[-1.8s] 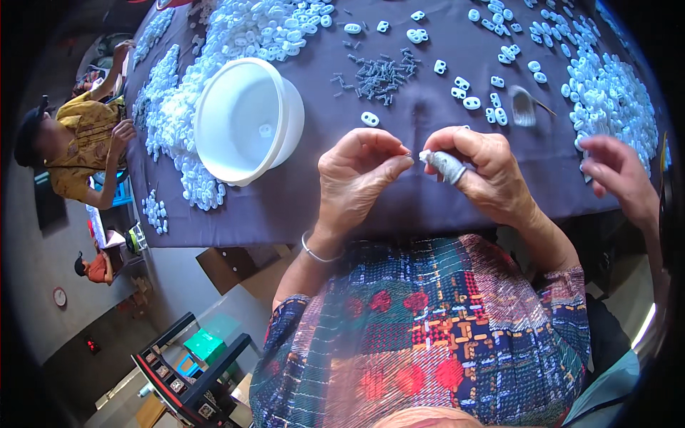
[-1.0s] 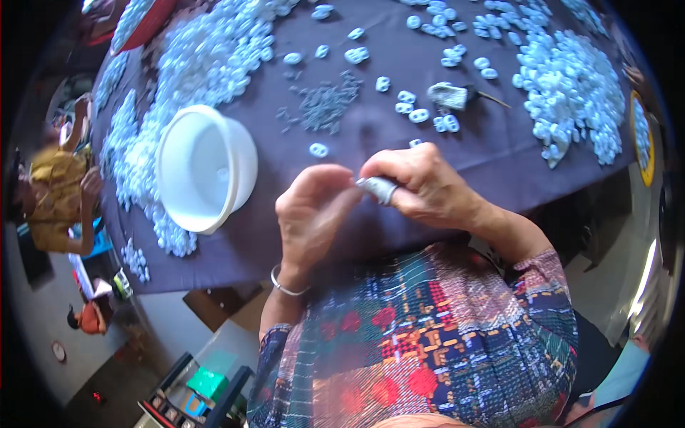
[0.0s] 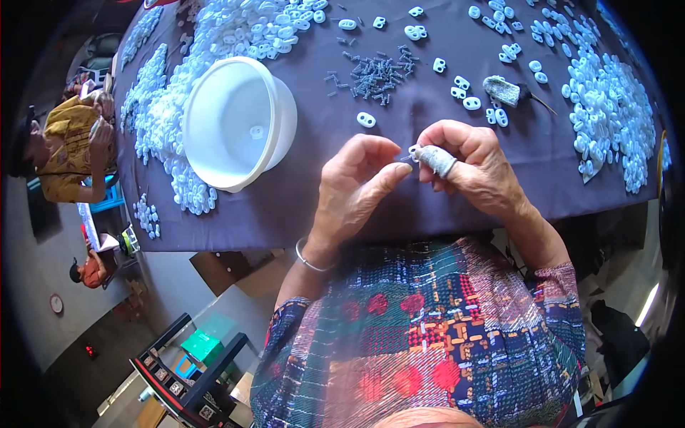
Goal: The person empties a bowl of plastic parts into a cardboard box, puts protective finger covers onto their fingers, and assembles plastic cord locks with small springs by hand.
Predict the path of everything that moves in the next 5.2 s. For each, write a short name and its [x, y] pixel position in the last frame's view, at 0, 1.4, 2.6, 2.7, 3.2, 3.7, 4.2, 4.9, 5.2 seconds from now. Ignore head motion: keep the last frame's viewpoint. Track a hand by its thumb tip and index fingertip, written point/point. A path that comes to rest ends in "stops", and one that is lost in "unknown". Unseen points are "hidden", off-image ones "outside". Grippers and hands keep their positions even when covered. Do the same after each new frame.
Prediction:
white oval cord lock housing: [366, 120] [391, 126] [402, 155] [404, 155] [409, 156] [409, 158] [407, 145] [409, 156] [408, 157]
white cord lock plunger: [415, 152] [430, 139] [417, 150] [416, 150] [415, 155] [415, 158] [417, 144] [415, 150] [413, 152]
small dark metal spring: [405, 157] [419, 143] [409, 154] [409, 153] hidden hidden hidden hidden hidden
left hand: [405, 170]/[394, 145] [394, 130]/[384, 116] [398, 156]/[396, 146] [400, 158]/[397, 146] [406, 161]/[401, 149] [405, 164]/[401, 152] [405, 151]/[401, 138] [401, 155]/[401, 148] [402, 158]/[400, 151]
right hand: [421, 152]/[416, 154] [434, 141]/[430, 140] [425, 156]/[420, 148] [425, 157]/[419, 150] [425, 158]/[419, 158] [423, 161]/[419, 163] [421, 158]/[418, 145] [427, 156]/[422, 153] [425, 157]/[422, 157]

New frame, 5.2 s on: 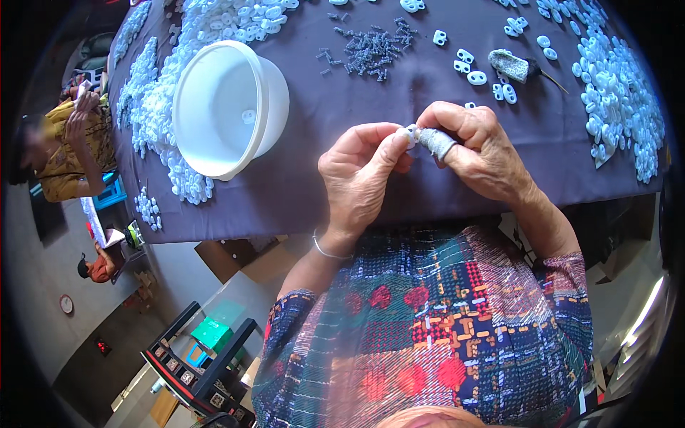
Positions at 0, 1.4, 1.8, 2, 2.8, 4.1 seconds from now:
right hand: [427, 136]/[424, 136] [419, 149]/[419, 123] [420, 150]/[419, 128] [419, 154]/[416, 129] [421, 155]/[420, 139] [420, 149]/[416, 128]

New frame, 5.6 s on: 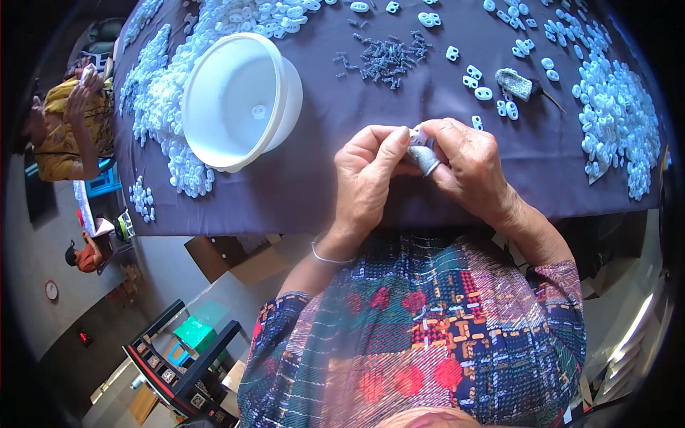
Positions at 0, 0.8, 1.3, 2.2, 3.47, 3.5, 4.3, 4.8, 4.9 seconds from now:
white oval cord lock housing: [416, 136] [418, 143] [419, 149] [414, 144] [415, 148] stops
left hand: [400, 132]/[409, 134] [400, 133]/[410, 139] [410, 140]/[412, 140] [403, 137]/[407, 138] [406, 142]/[408, 141] [406, 143]/[408, 141] [405, 142]/[406, 138] [405, 147]/[407, 141] [404, 148]/[407, 141]
right hand: [427, 149]/[423, 130] [427, 135]/[425, 141] [427, 141]/[427, 148] [435, 130]/[435, 137] [431, 141]/[433, 144] stops

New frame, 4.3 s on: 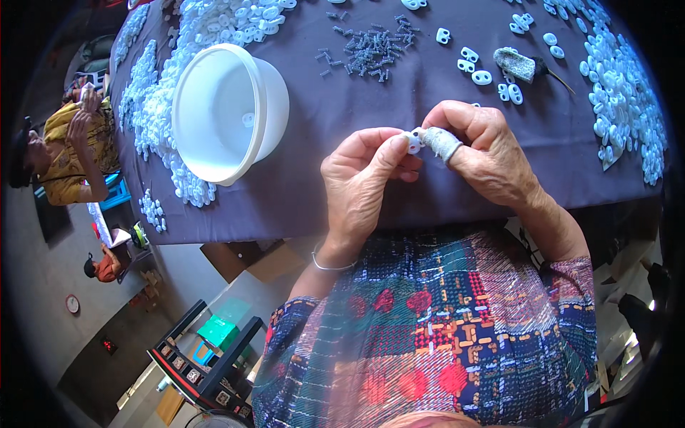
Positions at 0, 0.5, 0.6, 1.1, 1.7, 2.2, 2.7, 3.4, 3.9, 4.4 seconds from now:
right hand: [425, 137]/[427, 140] [426, 138]/[428, 140] [426, 140]/[429, 142] [430, 141]/[431, 141] [429, 143]/[427, 144] [429, 144]/[427, 145] [429, 142]/[427, 134] [417, 155]/[417, 129] [421, 157]/[423, 144] [419, 159]/[421, 150]

